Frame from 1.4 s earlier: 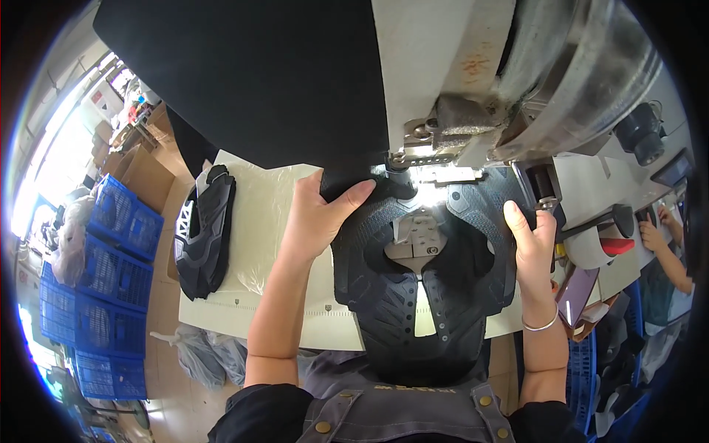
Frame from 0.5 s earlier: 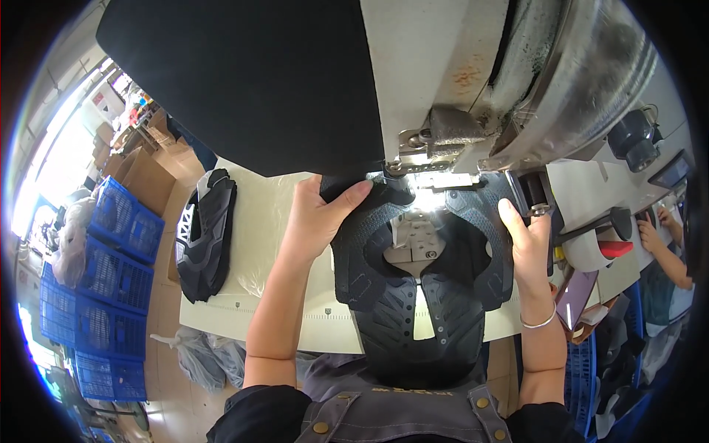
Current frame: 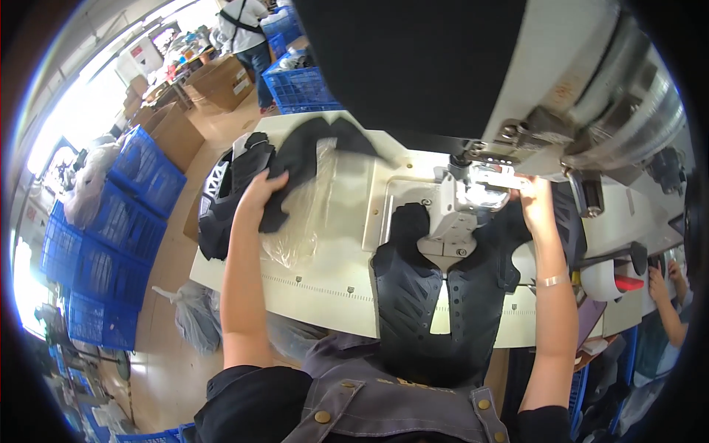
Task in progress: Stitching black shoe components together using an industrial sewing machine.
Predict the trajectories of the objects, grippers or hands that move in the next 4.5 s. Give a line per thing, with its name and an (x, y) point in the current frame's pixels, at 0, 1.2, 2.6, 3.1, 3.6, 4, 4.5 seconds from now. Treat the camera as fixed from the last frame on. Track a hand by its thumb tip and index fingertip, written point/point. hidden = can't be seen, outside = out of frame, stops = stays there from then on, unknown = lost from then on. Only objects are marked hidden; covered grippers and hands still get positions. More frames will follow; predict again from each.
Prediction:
black shoe upper: (297, 161) (300, 188) stops
black shoe upper: (438, 349) (459, 339) (479, 279) (481, 273) (484, 253) (487, 230) (484, 223)
left hand: (296, 174)/(291, 169) (401, 283)/(430, 299) (428, 235)/(450, 222) (441, 258)/(440, 234) (442, 233)/(444, 212) (445, 208)/(449, 186) (436, 162)/(440, 159)
right hand: (520, 175)/(517, 168) (527, 274)/(525, 255) (532, 273)/(540, 243) (541, 265)/(538, 257) (539, 247)/(535, 237) (539, 225)/(536, 217) (530, 229)/(529, 214)

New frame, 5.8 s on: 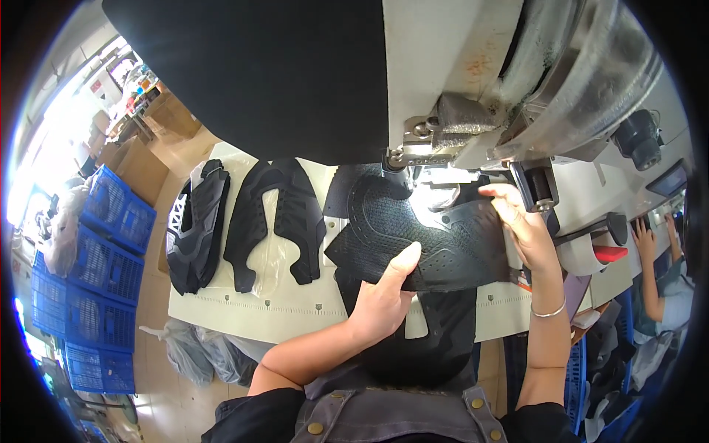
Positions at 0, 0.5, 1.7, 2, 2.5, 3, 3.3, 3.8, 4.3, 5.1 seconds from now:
black shoe upper: (421, 230) (424, 232) (429, 234) (425, 242) (410, 250) (407, 237) (406, 236) (387, 244) (383, 236) (372, 223)
left hand: (413, 261)/(415, 232) (392, 231)/(401, 224) (385, 210)/(393, 207) (379, 211)/(390, 216) (424, 270)/(431, 278) (409, 269)/(411, 291) (405, 273)/(411, 285) (369, 274)/(371, 260) (364, 252)/(359, 241) (360, 205)/(356, 202)
right hand: (499, 206)/(492, 189) (493, 189)/(488, 166) (492, 201)/(487, 194) (492, 224)/(488, 213) (475, 262)/(472, 236) (510, 196)/(507, 178) (526, 217)/(520, 220) (509, 269)/(502, 248) (505, 256)/(499, 235) (501, 211)/(492, 199)

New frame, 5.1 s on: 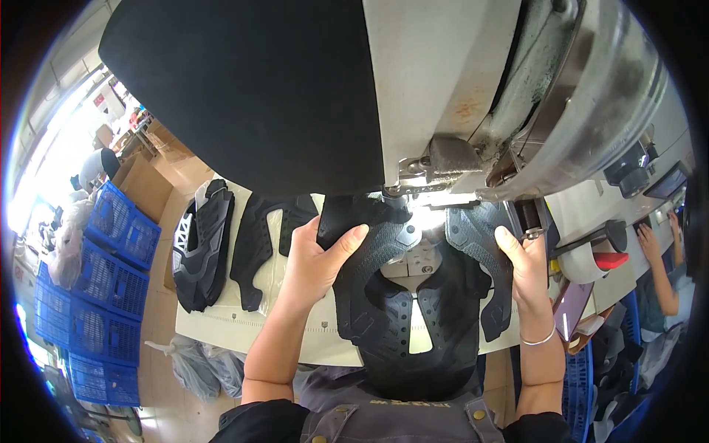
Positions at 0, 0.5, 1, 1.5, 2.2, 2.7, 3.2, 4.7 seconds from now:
black shoe upper: (377, 244) (376, 243) (371, 241) (372, 242) (268, 219) (301, 227) stops
black shoe upper: (421, 368) (421, 368) (421, 368) (421, 368) (421, 368) (415, 366) (416, 361) (417, 336)
left hand: (365, 227)/(362, 223) (365, 222)/(360, 217) (362, 215)/(358, 209) (363, 208)/(360, 206) (255, 234)/(256, 221) (354, 334)/(339, 305) (361, 340)/(343, 308) (373, 330)/(370, 334)
right hand: (502, 227)/(494, 216) (503, 222)/(494, 208) (498, 220)/(490, 209) (500, 218)/(493, 204) (474, 209)/(466, 205) (463, 333)/(480, 306) (468, 323)/(476, 300) (552, 336)/(566, 327)

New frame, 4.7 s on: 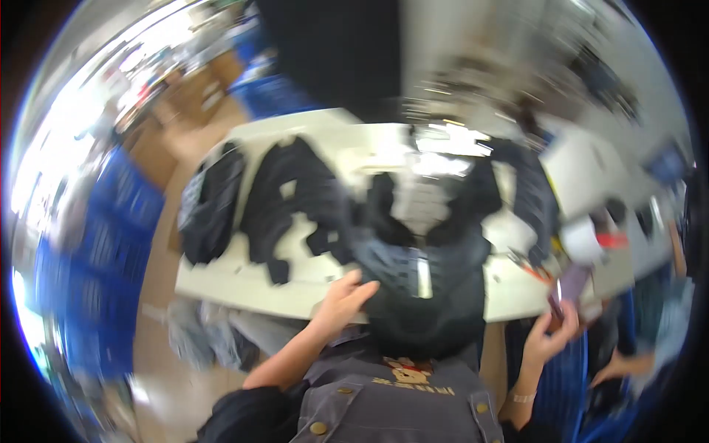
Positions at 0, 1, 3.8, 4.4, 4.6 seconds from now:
black shoe upper: (255, 210) (274, 221) (335, 149) (295, 177) (286, 193)
black shoe upper: (310, 188) (314, 175) (339, 126) (338, 144) (335, 159)
clear plastic bag: (294, 244) (294, 244) hidden (580, 373) (605, 356)
left hand: (377, 285)/(373, 290) (252, 202)/(218, 176) (310, 128)/(304, 125) (314, 153)/(295, 156) (307, 164)/(289, 163)
right hand: (550, 310)/(565, 302) (317, 141)/(329, 132) unknown

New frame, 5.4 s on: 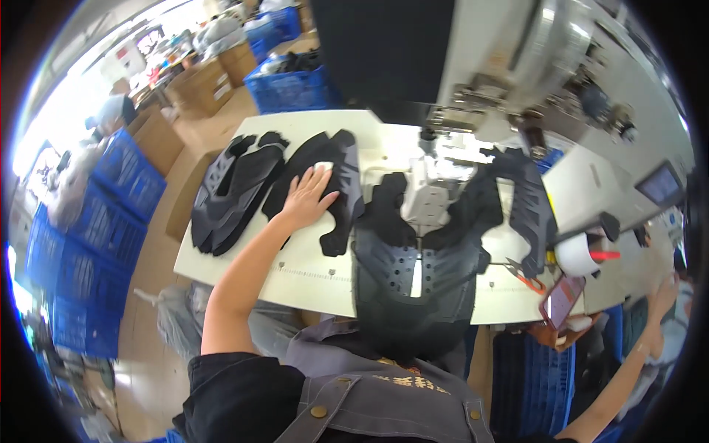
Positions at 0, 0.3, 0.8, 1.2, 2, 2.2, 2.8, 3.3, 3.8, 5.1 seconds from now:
black shoe upper: (286, 186) (271, 199) (283, 192) stops
black shoe upper: (415, 310) (415, 310) (409, 311) (418, 307) (438, 297) (424, 280) (437, 251) (441, 242) (444, 238) (445, 195)
left hand: (334, 196)/(327, 172) (319, 189)/(320, 172) (388, 302)/(369, 257) (373, 284)/(357, 252) (395, 264)/(424, 248) (389, 244)/(415, 229) (392, 222)/(410, 202) (403, 219)/(425, 210) (401, 216)/(397, 207) (400, 160)/(399, 147)
right hand: (676, 278)/(683, 274) (540, 314)/(543, 305) (445, 302)/(469, 269) (468, 292)/(480, 272) (515, 273)/(516, 247) (496, 254)/(494, 232) (504, 240)/(502, 219) (490, 249)/(500, 225) (497, 245)/(501, 223) (493, 192)/(490, 177)

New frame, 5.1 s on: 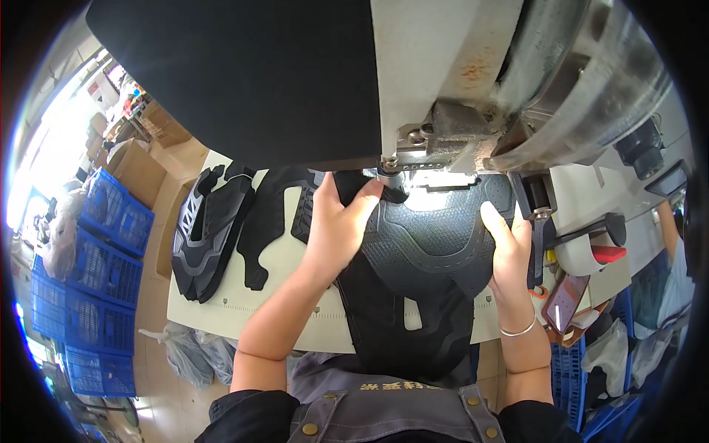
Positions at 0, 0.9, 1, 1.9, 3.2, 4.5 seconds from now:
black shoe upper: (432, 230) (422, 233) (421, 235) (442, 240) (451, 231) (446, 234)
left hand: (377, 186)/(375, 169) (425, 275)/(431, 259) (412, 252)/(417, 238) (397, 219)/(397, 204) (398, 213)/(392, 192) (389, 199)/(387, 184)
right hand: (488, 209)/(484, 191) (446, 272)/(443, 264) (469, 267)/(458, 252) (501, 245)/(486, 226) (500, 234)/(487, 222) (506, 257)/(477, 265)

